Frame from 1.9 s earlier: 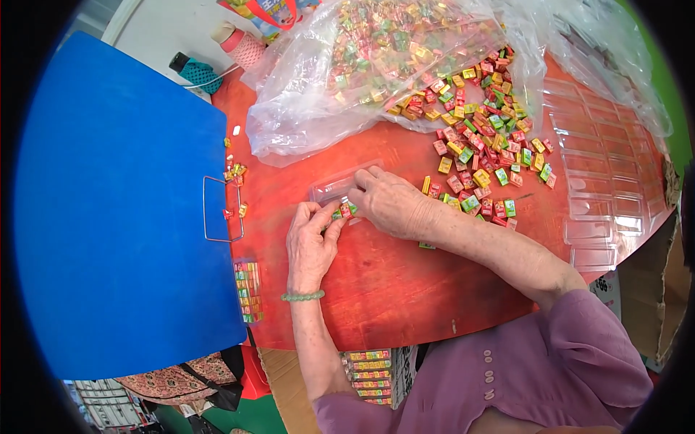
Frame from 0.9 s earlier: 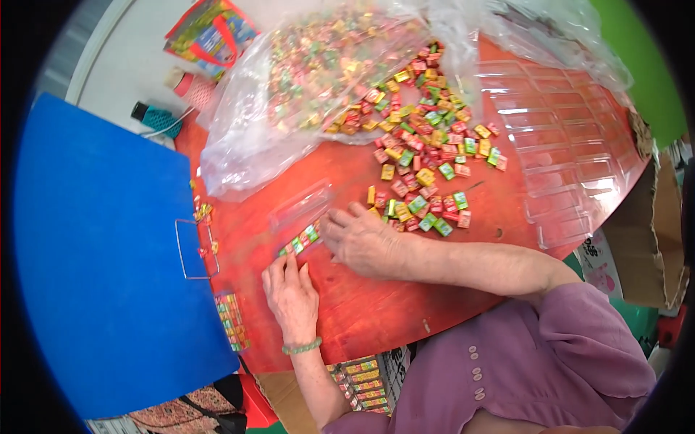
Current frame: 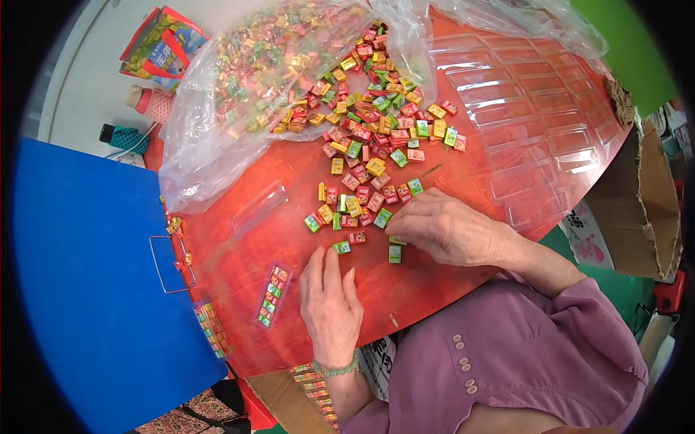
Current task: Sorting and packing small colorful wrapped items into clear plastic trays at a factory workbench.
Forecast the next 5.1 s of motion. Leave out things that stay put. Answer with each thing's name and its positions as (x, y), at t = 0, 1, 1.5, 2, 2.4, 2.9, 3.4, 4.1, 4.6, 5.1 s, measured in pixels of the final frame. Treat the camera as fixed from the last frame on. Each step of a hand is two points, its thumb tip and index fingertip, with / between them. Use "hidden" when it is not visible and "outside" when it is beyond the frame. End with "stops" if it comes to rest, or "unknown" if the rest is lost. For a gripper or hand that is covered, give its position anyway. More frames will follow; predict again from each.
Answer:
row of wrapped candies: hidden hidden hidden hidden hidden hidden (377, 268) (399, 272) (405, 268) (403, 266)
left hand: (347, 272)/(329, 252) (362, 261)/(347, 241) (374, 265)/(362, 233) (372, 252)/(370, 235) (354, 271)/(346, 255) (355, 266)/(346, 253) (375, 277)/(365, 264) (394, 289)/(384, 259) (408, 281)/(397, 252) (403, 277)/(397, 254)
right hand: (410, 248)/(392, 238) (422, 241)/(401, 228) (418, 248)/(393, 240) (405, 276)/(406, 257) (401, 272)/(397, 252) (418, 286)/(417, 262) (421, 280)/(413, 252) (428, 277)/(414, 254) (437, 268)/(425, 245) (451, 226)/(441, 201)

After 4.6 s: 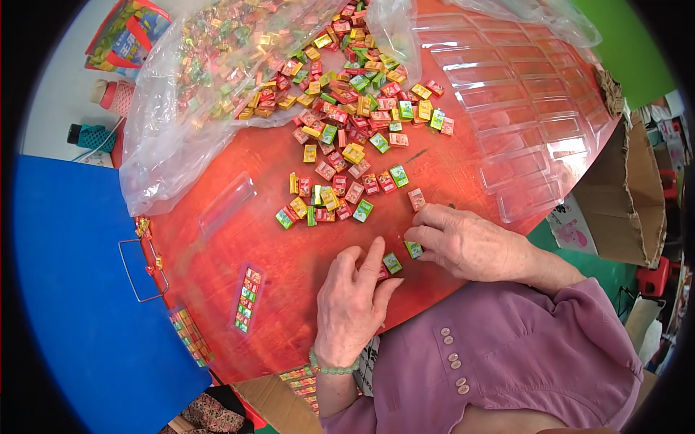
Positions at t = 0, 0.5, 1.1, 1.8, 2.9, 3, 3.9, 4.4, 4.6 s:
left hand: (392, 278)/(379, 248) (387, 274)/(379, 250) (386, 270)/(376, 248) (395, 271)/(386, 240) (391, 276)/(375, 249) (391, 276)/(375, 249) (377, 284)/(368, 260) (383, 286)/(365, 256) (380, 289)/(360, 256)
right hand: (423, 263)/(410, 239) (438, 218)/(426, 191) (421, 261)/(405, 241) (426, 264)/(411, 233) (427, 254)/(404, 222) (426, 256)/(402, 224) (405, 268)/(392, 248) (410, 268)/(392, 243) (414, 264)/(391, 235)

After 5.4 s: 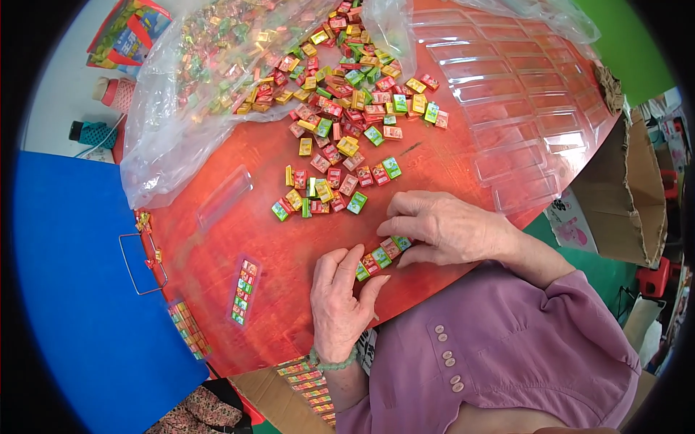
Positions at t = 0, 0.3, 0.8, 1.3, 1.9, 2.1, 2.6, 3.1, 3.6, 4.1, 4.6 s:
row of wrapped candies: (382, 256) (380, 258) (375, 259) (385, 251) (376, 261) (379, 257) (378, 259) (331, 269) (228, 218) (218, 202) (221, 200)
left hand: (381, 278)/(360, 247) (382, 274)/(364, 247) (372, 275)/(361, 253) (377, 273)/(363, 251) (386, 267)/(372, 243) (385, 268)/(371, 243) (382, 268)/(371, 243) (341, 270)/(328, 251) (240, 227)/(227, 210) (229, 212)/(219, 195) (242, 209)/(214, 186)
right hand: (406, 264)/(385, 234) (398, 266)/(383, 245) (389, 273)/(376, 251) (385, 194)/(378, 176) (436, 239)/(408, 216) (427, 244)/(407, 214) (409, 256)/(394, 229) (369, 257)/(354, 236) (255, 208)/(252, 194) (244, 199)/(244, 181) (262, 213)/(240, 169)

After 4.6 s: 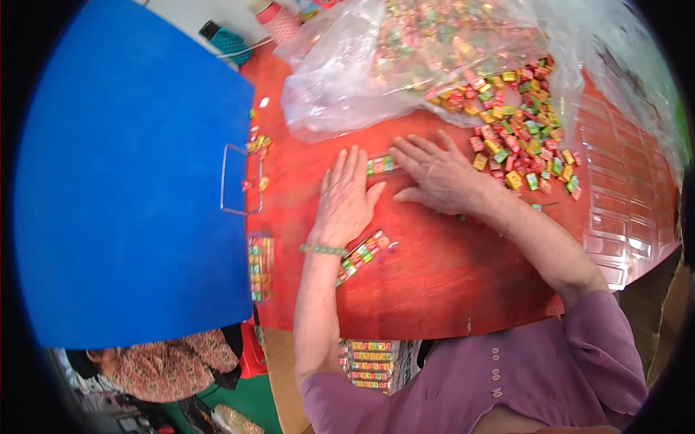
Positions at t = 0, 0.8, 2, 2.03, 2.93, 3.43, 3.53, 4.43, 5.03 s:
clear plastic tray: (362, 257) (362, 258) hidden hidden (286, 272) stops
row of wrapped candies: (362, 257) (362, 258) hidden hidden (286, 272) stops
clear plastic tray: (378, 166) (354, 249) hidden hidden (267, 269) stops
row of wrapped candies: (378, 166) (355, 249) hidden hidden (267, 269) stops
clear plastic tray: (605, 252) (605, 252) hidden hidden (577, 250) (489, 269) (472, 267) (464, 277) (464, 277)
clear plastic tray: (604, 275) (604, 275) hidden hidden (586, 274) (524, 294) (511, 296) stops
left hand: (379, 184)/(359, 150) (357, 268)/(333, 243) (313, 276)/(296, 258) (304, 280)/(291, 262) (467, 269)/(463, 235) (460, 260)/(454, 229) (456, 257)/(450, 226) (472, 218)/(478, 194) (468, 224)/(465, 202)
right hand: (400, 196)/(395, 149) (386, 249)/(365, 231) (431, 295)/(422, 282) (431, 304)/(426, 293) (563, 289)/(584, 255) (500, 311)/(510, 273) (485, 312)/(491, 274) (524, 232)/(527, 215) (521, 233)/(512, 212)

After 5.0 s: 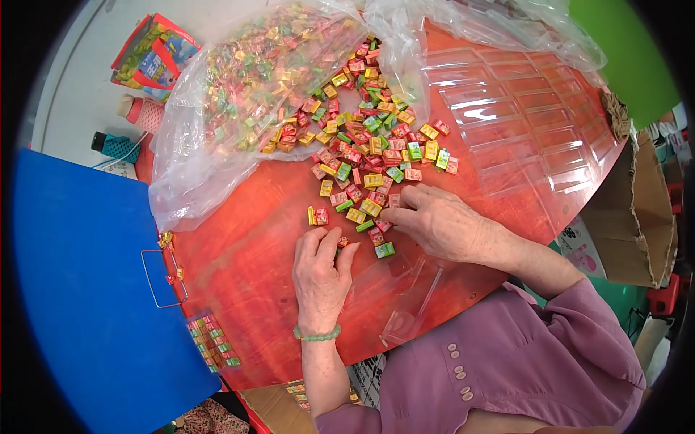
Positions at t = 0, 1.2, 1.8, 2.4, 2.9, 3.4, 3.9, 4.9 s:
row of wrapped candies: (342, 242) (334, 257) (333, 250) (334, 248) (340, 246) (342, 246) (333, 255) (323, 253)
left hand: (349, 247)/(335, 229) (338, 265)/(323, 243) (334, 258)/(327, 235) (330, 260)/(325, 237) (334, 258)/(329, 237) (340, 258)/(332, 238) (335, 266)/(326, 249) (332, 261)/(319, 244)
right hand: (407, 233)/(389, 217) (389, 242)/(375, 219) (383, 237)/(374, 216) (378, 253)/(363, 230) (368, 259)/(357, 230) (365, 260)/(358, 231) (365, 240)/(360, 221) (370, 245)/(358, 228)

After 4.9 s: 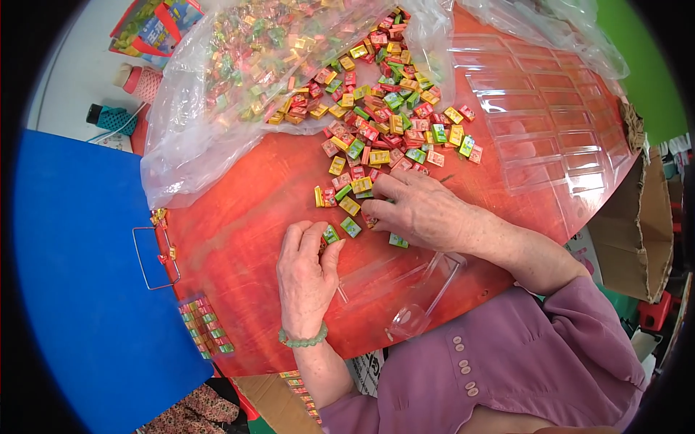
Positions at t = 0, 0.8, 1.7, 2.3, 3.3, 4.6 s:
row of wrapped candies: (329, 235) (364, 222) (367, 220) (367, 221) (366, 220) (370, 227)
green wrapped candy: (399, 240) (391, 241) (411, 207) hidden hidden hidden
left hand: (338, 245)/(325, 226) (351, 241)/(341, 220) (355, 243)/(342, 221) (355, 243)/(339, 213) (341, 244)/(332, 224) (353, 251)/(346, 230)
right hand: (380, 230)/(368, 211) (398, 243)/(397, 225) (416, 198)/(414, 190) (396, 198)/(393, 183) (400, 199)/(397, 183) (399, 225)/(395, 205)

